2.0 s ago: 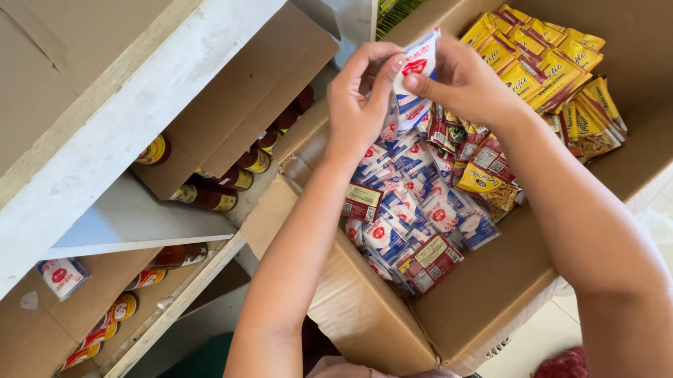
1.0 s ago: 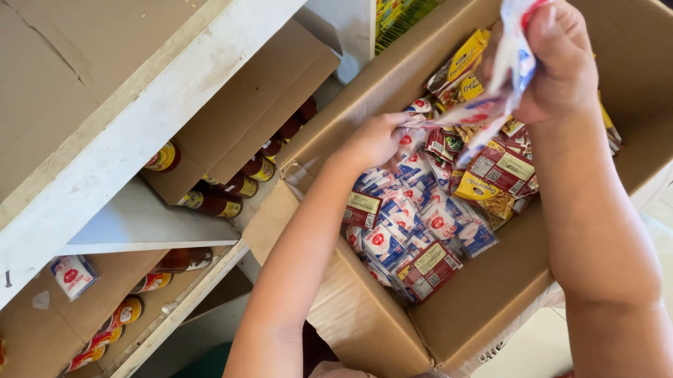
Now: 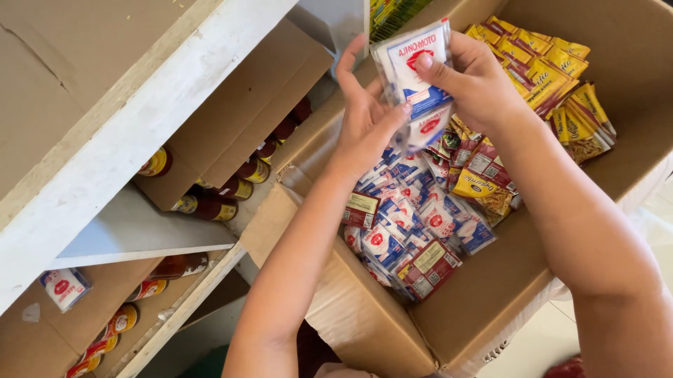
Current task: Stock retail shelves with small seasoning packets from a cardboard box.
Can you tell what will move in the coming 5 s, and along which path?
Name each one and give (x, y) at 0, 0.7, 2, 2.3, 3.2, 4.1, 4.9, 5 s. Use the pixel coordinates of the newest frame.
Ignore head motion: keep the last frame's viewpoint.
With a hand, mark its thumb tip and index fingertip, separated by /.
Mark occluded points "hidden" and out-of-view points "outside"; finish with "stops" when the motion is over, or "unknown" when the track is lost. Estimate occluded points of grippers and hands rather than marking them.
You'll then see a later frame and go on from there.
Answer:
bunch of white and blue Ajinomoto sachet strips: (419, 86) (373, 69) (419, 94) (426, 99) (428, 87) (417, 86) outside outside
left hand: (410, 106)/(365, 41) (355, 67)/(348, 52) (390, 95)/(371, 65) (399, 102)/(394, 87) (393, 93)/(372, 70) (395, 89)/(372, 68) outside outside
right hand: (424, 61)/(411, 49) (396, 119)/(402, 79) (453, 72)/(453, 57) (458, 74)/(461, 57) (463, 83)/(466, 55) (470, 92)/(460, 80) outside outside

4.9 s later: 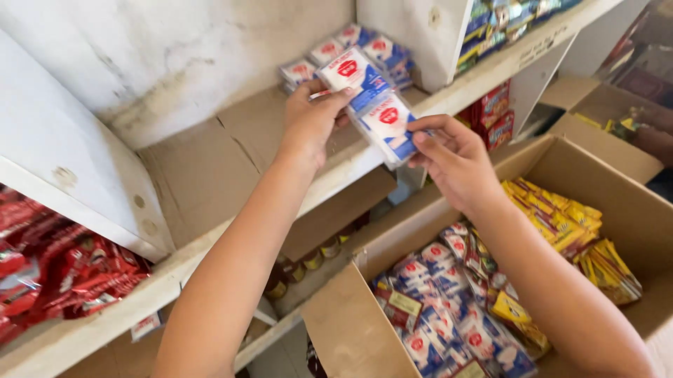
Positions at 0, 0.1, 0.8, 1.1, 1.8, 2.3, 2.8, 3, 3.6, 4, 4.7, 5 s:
bunch of white and blue Ajinomoto sachet strips: (370, 103) (353, 90) (318, 101) (322, 108) (327, 108) (327, 108) (326, 100) (326, 100) (326, 100) hidden hidden hidden
left hand: (351, 90)/(337, 83) (332, 80)/(321, 76) (299, 90)/(295, 90) (310, 99)/(305, 100) (316, 107)/(311, 106) (316, 106)/(311, 101) (302, 111)/(305, 114) (298, 107)/(300, 111) (404, 167)/(402, 154) (450, 202)/(447, 191) (432, 208)/(434, 199) (433, 208)/(433, 202)
right hand: (422, 137)/(414, 127) (396, 126)/(390, 116) (348, 117)/(347, 113) (347, 121)/(351, 115) (350, 126)/(355, 115) (351, 123)/(355, 113) (362, 117)/(363, 111) (361, 107)/(364, 102) (406, 152)/(408, 147) (442, 299)/(447, 290) (411, 320)/(417, 305) (418, 315)/(418, 301)

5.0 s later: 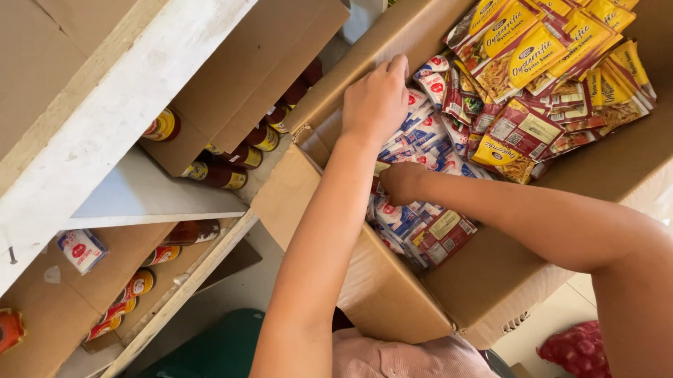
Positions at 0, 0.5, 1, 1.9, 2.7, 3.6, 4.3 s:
bunch of white and blue Ajinomoto sachet strips: hidden hidden hidden (414, 76) (419, 74) (422, 64) (420, 38)
left hand: (401, 83)/(401, 74) (398, 80)/(399, 72) (396, 78)/(395, 71) (395, 42)/(393, 21) (396, 39)/(390, 7) (398, 38)/(409, 30) (416, 48)/(410, 49)
right hand: (394, 207)/(395, 191) (383, 224)/(389, 202) (406, 195)/(404, 184) (434, 57)/(436, 23) (418, 48)/(411, 41) (422, 38)/(437, 14) (423, 19)/(423, 6)

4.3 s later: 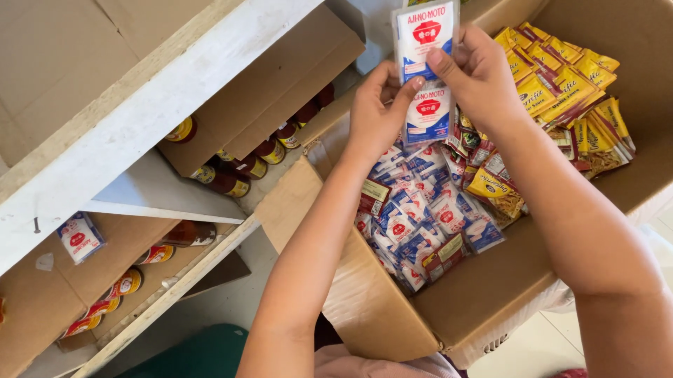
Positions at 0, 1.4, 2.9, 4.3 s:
bunch of white and blue Ajinomoto sachet strips: (426, 73) (468, 52) (512, 51) (407, 90)
left hand: (422, 81)/(417, 82) (434, 133)/(438, 116) (417, 146)/(397, 136) (400, 80)/(389, 73)
right hand: (430, 58)/(430, 47) (503, 1)/(495, 1) outside (428, 75)/(411, 86)

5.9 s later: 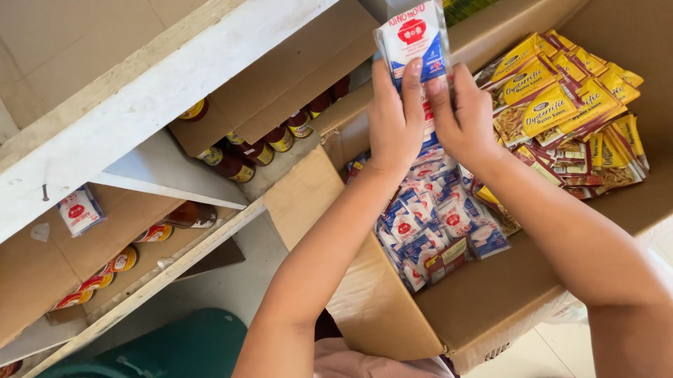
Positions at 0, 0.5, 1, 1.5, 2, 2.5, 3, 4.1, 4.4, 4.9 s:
bunch of white and blue Ajinomoto sachet strips: (419, 65) (446, 57) (438, 80) (442, 66) (443, 61) (426, 115) (481, 104) (439, 101) (447, 101) (486, 74)
left hand: (416, 66)/(404, 63) (442, 77)/(430, 72) (444, 83)/(426, 67) (437, 79)/(425, 74) (441, 81)/(425, 65) (388, 63)/(431, 58) (475, 148)/(493, 108) (427, 73)/(446, 67) (438, 78)/(454, 68) (471, 136)/(464, 96)
right hand: (434, 81)/(444, 89) (472, 59)/(458, 80) (466, 59)/(459, 83) (451, 61)/(451, 72) (473, 60)/(470, 86) (457, 90)/(457, 104) (498, 35)/(461, 53) (516, 100)/(487, 111) (473, 83)/(480, 61) (528, 26)/(528, 38)

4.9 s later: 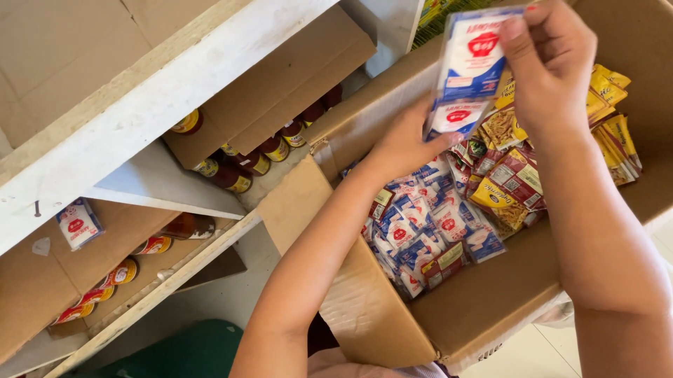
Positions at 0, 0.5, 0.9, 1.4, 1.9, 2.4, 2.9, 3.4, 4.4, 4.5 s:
bunch of white and blue Ajinomoto sachet strips: (471, 76) (543, 66) (571, 129) (440, 79) (405, 74) (453, 59) (474, 82) (477, 81) outside outside
left hand: (461, 136)/(452, 97) (443, 156)/(446, 139) (423, 133)/(439, 105) (419, 120)/(375, 38) (373, 69)/(374, 49) (389, 76)/(397, 75) (421, 96)/(427, 95) (425, 99)/(431, 96) unknown
right hand: (507, 28)/(509, 38) outside/(601, 14) outside/(632, 51) (465, 47)/(462, 49) (444, 126)/(449, 91) (509, 28)/outside (536, 34)/(538, 26) (540, 38)/(541, 27) outside outside

